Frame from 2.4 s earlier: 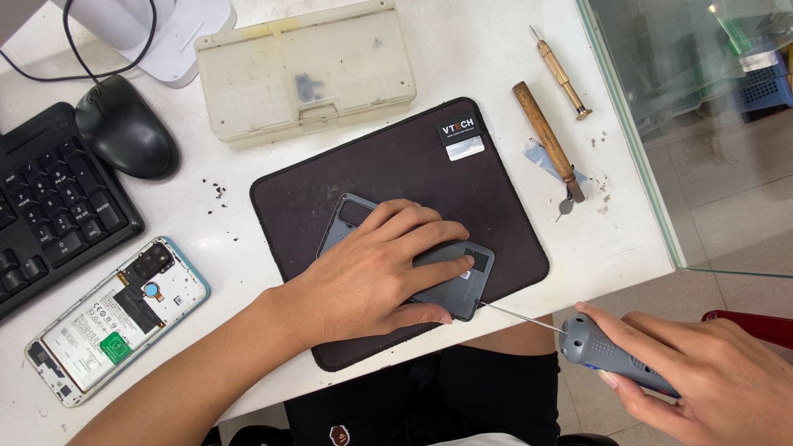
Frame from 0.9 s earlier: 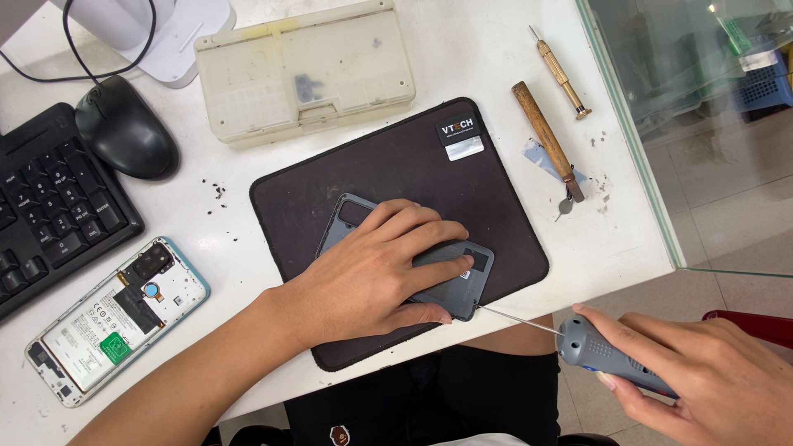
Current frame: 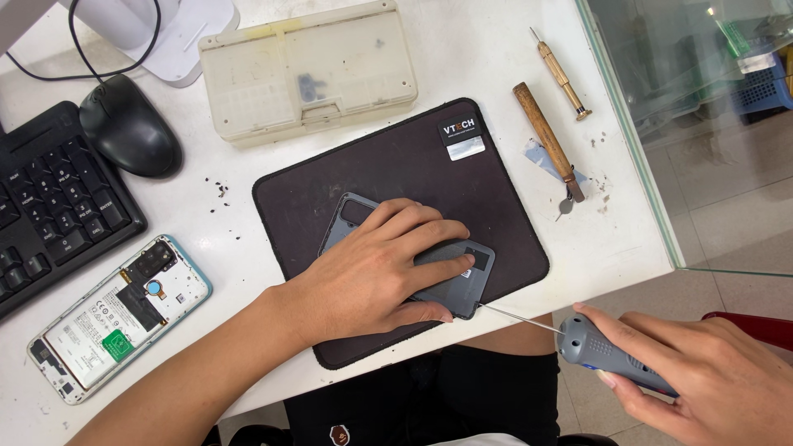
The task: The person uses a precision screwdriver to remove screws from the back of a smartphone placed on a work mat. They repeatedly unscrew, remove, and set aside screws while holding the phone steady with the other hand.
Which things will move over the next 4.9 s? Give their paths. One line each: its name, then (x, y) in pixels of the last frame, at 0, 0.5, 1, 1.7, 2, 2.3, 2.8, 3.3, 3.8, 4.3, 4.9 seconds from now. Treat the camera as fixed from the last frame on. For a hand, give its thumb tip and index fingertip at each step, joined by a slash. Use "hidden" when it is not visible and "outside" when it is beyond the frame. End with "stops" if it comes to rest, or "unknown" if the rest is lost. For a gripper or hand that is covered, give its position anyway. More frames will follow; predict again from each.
gray phone back cover: (408, 256) (408, 256) (408, 255) (407, 255) (407, 256) (407, 256) (412, 239) stops
gray electric screwdriver: (612, 353) (614, 356) (613, 355) (610, 358) (613, 353) (611, 348) (562, 382) (508, 392) (526, 381) (540, 370) (536, 370)
right hand: (621, 382)/(583, 313) (627, 385)/(587, 313) (625, 383)/(586, 312) (622, 385)/(582, 314) (623, 383)/(583, 311) (618, 378)/(584, 305) (570, 400)/(536, 340) (519, 412)/(488, 358) (533, 396)/(518, 343) (548, 380)/(536, 334) (541, 380)/(530, 327)

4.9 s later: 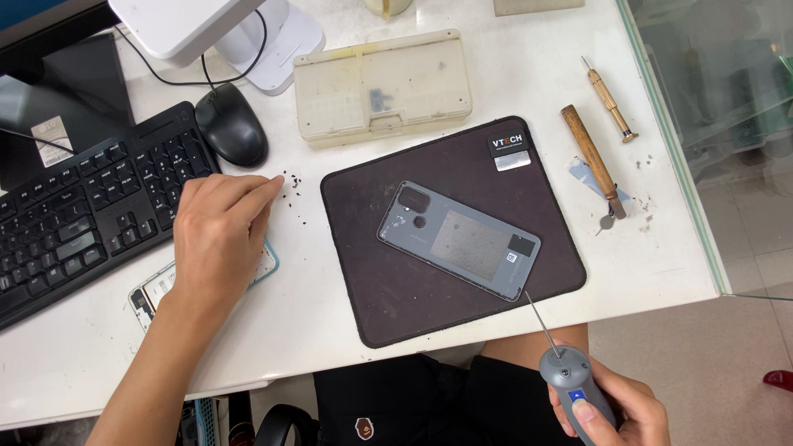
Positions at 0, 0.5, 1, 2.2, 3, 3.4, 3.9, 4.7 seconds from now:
gray electric screwdriver: (575, 390) (630, 375) (654, 353) (652, 354) (653, 359) (654, 354) (651, 357) (653, 364)
left hand: (272, 200)/(279, 183) (433, 280)/(442, 224) (489, 302)/(510, 228) (486, 305)/(511, 234) stops
right hand: (579, 401)/(570, 347) (622, 395)/(616, 335) (657, 383)/(629, 310) (654, 387)/(627, 315) (655, 390)/(625, 317) (655, 386)/(629, 314) (655, 388)/(624, 315) (655, 393)/(623, 320)

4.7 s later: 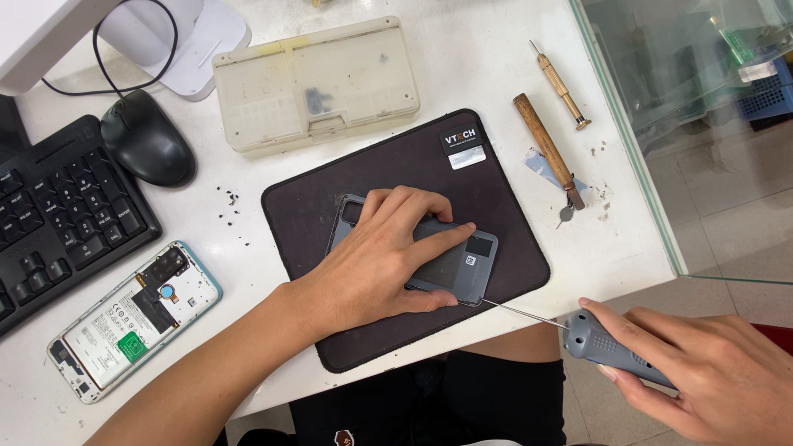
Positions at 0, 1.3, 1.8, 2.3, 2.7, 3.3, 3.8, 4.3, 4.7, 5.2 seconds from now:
gray phone back cover: (415, 250) (417, 249) (418, 249) (418, 249) (418, 248) (418, 248) (418, 248) (392, 274) stops
gray electric screwdriver: (617, 348) (616, 352) (614, 354) (615, 354) (616, 356) (617, 358) (626, 359) (594, 339) (584, 332) (579, 331)
left hand: (447, 314)/(469, 236) (446, 313)/(474, 237) (449, 311)/(480, 239) (449, 312)/(481, 240) (449, 309)/(480, 241) (449, 309)/(480, 241) (450, 308)/(481, 235) (431, 274)/(401, 227) (431, 273)/(406, 230) (432, 273)/(405, 235)
right hand: (619, 378)/(587, 306) (621, 381)/(588, 310) (616, 383)/(585, 312) (619, 383)/(590, 312) (620, 385)/(590, 313) (621, 388)/(590, 314) (630, 385)/(603, 312) (603, 372)/(587, 296) (591, 365)/(573, 288) (587, 364)/(568, 287)

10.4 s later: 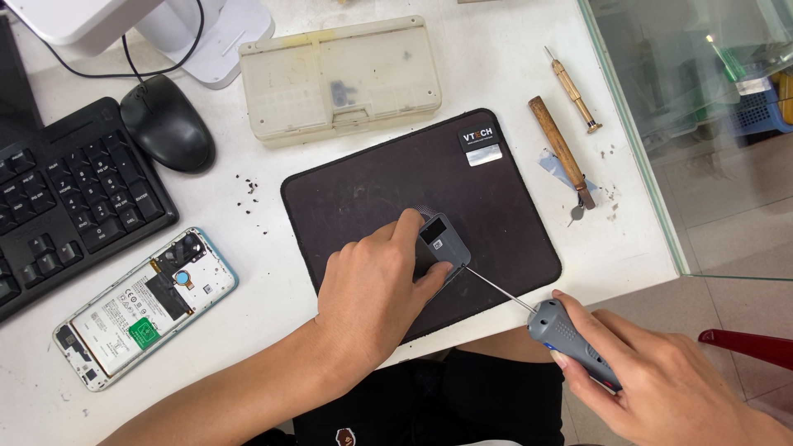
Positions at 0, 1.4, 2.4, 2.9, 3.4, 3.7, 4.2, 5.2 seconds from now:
gray electric screwdriver: (572, 342) (573, 341) (576, 341) (575, 340) (587, 351) (525, 383) (502, 386) (547, 357)
left hand: (444, 268)/(414, 235) (445, 270)/(415, 233) (446, 269)/(416, 232) (445, 270)/(415, 233) (454, 264)/(436, 190) (491, 317)/(498, 305) (349, 232)/(378, 229) (228, 208)/(227, 191)
right hand: (572, 372)/(562, 301) (573, 371)/(567, 304) (577, 372)/(567, 303) (576, 371)/(566, 300) (574, 372)/(565, 308) (538, 394)/(498, 346) (503, 399)/(493, 340) (549, 369)/(539, 321)

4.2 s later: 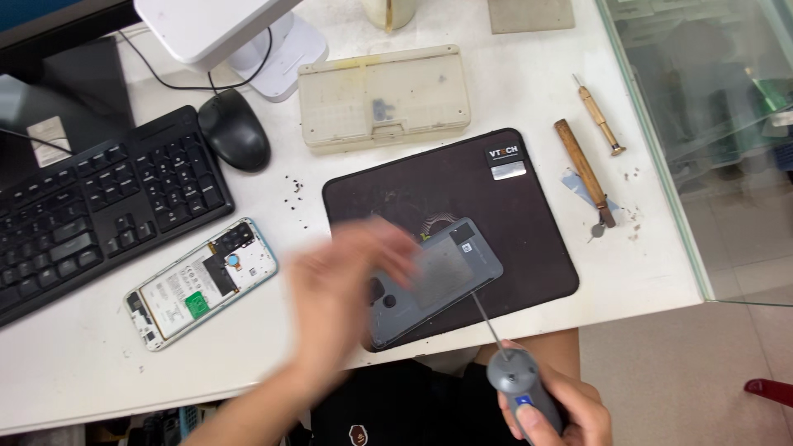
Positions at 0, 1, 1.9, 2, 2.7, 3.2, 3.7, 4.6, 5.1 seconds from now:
gray phone back cover: (429, 284) (429, 284) (434, 282) (431, 282) (442, 294) stops
gray electric screwdriver: (523, 393) (571, 372) (605, 377) (608, 375) (602, 377) (602, 371) stops
left hand: (390, 227)/(414, 226) (285, 208)/(285, 194) (413, 231)/(414, 211) (372, 203)/(382, 192) (462, 296)/(434, 271) stops
right hand: (524, 405)/(516, 348) (572, 383)/(564, 336) (598, 390)/(609, 337) (599, 386)/(612, 337) (604, 402)/(604, 333) (603, 396)/(600, 327) (594, 393)/(596, 326) (596, 395)/(593, 332) (602, 397)/(596, 331)

